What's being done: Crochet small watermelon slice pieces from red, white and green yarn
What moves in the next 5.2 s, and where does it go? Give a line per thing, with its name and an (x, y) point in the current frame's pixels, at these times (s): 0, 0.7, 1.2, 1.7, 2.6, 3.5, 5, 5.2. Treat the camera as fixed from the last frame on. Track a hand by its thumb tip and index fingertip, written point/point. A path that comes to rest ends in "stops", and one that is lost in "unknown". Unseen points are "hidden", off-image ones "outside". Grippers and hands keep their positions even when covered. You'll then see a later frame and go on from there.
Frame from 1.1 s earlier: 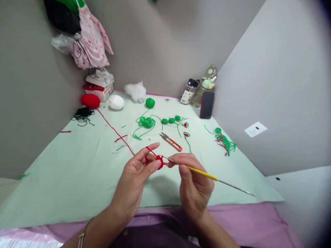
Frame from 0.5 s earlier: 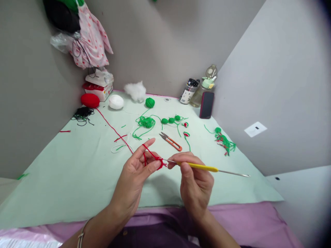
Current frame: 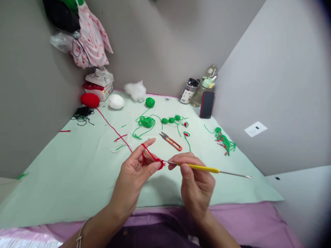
yellow-handled crochet hook: (205, 169) (199, 170) (194, 157) (206, 163) (215, 177) (207, 170) (199, 156) (209, 171)
small red crochet piece: (160, 164) (163, 165) (167, 163) (169, 165) (172, 167) (165, 164) (163, 160) (163, 160)
left hand: (163, 158)/(154, 139) (167, 161)/(157, 140) (163, 157)/(157, 139) (123, 130)/(131, 130) (96, 127)/(133, 162) (170, 160)/(162, 136) (164, 154)/(159, 139) (164, 154)/(159, 139)
right hand: (183, 163)/(174, 163) (177, 162)/(169, 161) (182, 154)/(174, 156) (185, 160)/(175, 160) (190, 166)/(178, 163) (184, 165)/(177, 162) (187, 154)/(177, 156) (184, 163)/(175, 162)

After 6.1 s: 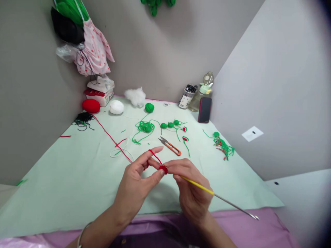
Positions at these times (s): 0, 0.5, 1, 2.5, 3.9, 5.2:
yellow-handled crochet hook: (201, 187) (203, 168) (204, 177) (197, 171) (191, 161) (182, 156)
small red crochet piece: (163, 169) (163, 168) (162, 170) (163, 168) (164, 172) (159, 161)
left hand: (166, 166)/(161, 148) (163, 163)/(157, 146) (164, 166)/(158, 147) (167, 167)/(164, 148) (172, 175)/(169, 152) (164, 152)/(160, 158)
right hand: (177, 171)/(167, 172) (184, 165)/(175, 166) (180, 170)/(170, 171) (178, 166)/(171, 165) (181, 161)/(174, 167) (159, 164)/(161, 154)

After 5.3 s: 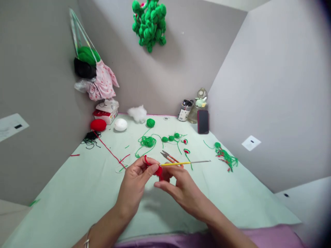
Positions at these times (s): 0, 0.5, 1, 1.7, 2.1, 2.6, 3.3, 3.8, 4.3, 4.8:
yellow-handled crochet hook: (178, 163) (176, 181) (179, 199) (150, 161) (150, 157) (149, 156) (140, 157) (141, 161) (144, 159) (145, 161)
small red crochet piece: (159, 172) (154, 177) (152, 175) (146, 150) (147, 148) (145, 146) (143, 145) (145, 146) (144, 146) (144, 149)
left hand: (159, 162)/(156, 168) (159, 165)/(153, 171) (153, 169)/(147, 178) (151, 153)/(145, 156) (150, 152)/(145, 153) (147, 147)/(145, 147) (146, 143)/(143, 147) (147, 146)/(147, 149) (146, 148)/(144, 150) (145, 148)/(145, 150)
right hand: (154, 181)/(159, 180) (163, 170)/(170, 187) (169, 155)/(169, 174) (149, 141)/(156, 152) (150, 137)/(155, 148) (153, 137)/(156, 146) (151, 143)/(150, 146) (148, 145)/(146, 148) (147, 147)/(142, 148) (148, 148)/(144, 149)

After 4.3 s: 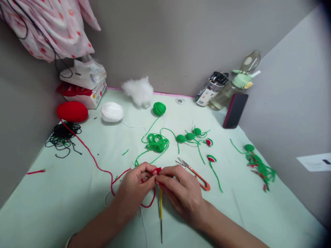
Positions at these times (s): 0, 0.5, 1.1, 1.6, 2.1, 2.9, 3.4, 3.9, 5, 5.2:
yellow-handled crochet hook: (161, 205) (161, 208) (160, 213) stops
small red crochet piece: (158, 172) (157, 174) (159, 178) (159, 172) (157, 179) (158, 177) stops
left hand: (162, 177)/(157, 176) (158, 173)/(157, 173) (159, 172)/(154, 167) (153, 169)/(150, 167) (155, 177)/(161, 185) (155, 176)/(157, 181) (155, 174)/(158, 178) stops
right hand: (165, 180)/(155, 178) (165, 175)/(157, 178) (158, 173)/(160, 173) (162, 169)/(164, 165) (163, 172)/(165, 166) (162, 178)/(157, 177) (163, 172)/(159, 166) (163, 173)/(157, 163) (159, 178)/(158, 184) (158, 177)/(157, 183)

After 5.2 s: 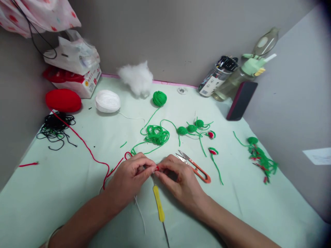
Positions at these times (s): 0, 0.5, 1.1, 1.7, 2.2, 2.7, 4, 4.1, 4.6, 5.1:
yellow-handled crochet hook: (159, 205) (160, 205) (159, 205) (159, 204) (159, 204) (160, 204) (161, 198) (161, 197) (151, 209) (155, 202)
small red crochet piece: (157, 168) (156, 168) (155, 168) (155, 169) (155, 170) (157, 170) (155, 174) (153, 174) (148, 175) (144, 167)
left hand: (154, 166)/(156, 173) (148, 167)/(149, 172) (149, 167)/(150, 173) (150, 167)/(154, 172) (147, 168)/(150, 173) (151, 167)/(157, 164) (152, 173)/(154, 178) (152, 173)/(153, 179) (148, 174)/(149, 181) (149, 167)/(150, 172)
right hand: (157, 170)/(156, 177) (161, 169)/(161, 181) (158, 169)/(156, 177) (159, 169)/(157, 177) (162, 171)/(163, 181) (160, 170)/(163, 181) (163, 171)/(164, 182) (164, 172)/(165, 182) (169, 166)/(170, 178) (190, 165)/(192, 165)

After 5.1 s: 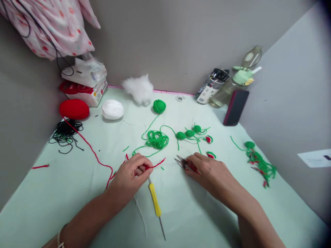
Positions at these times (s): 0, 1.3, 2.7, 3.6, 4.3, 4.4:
yellow-handled crochet hook: (156, 201) (174, 203) (202, 171) (199, 181) (192, 177) (190, 169)
small red crochet piece: (145, 169) (149, 175) (161, 177) (160, 179) (159, 176) (162, 177)
orange thread snips: (189, 166) (179, 155) stops
left hand: (150, 169)/(151, 173) (159, 168)/(154, 170) (165, 179)/(167, 176) (164, 179)/(158, 178) (164, 180)/(157, 170) (165, 181)/(157, 171)
right hand: (189, 168)/(190, 168) (165, 182)/(157, 187) (178, 168)/(170, 171) (171, 177)/(169, 184) (163, 178)/(165, 178) (164, 174)/(167, 175)

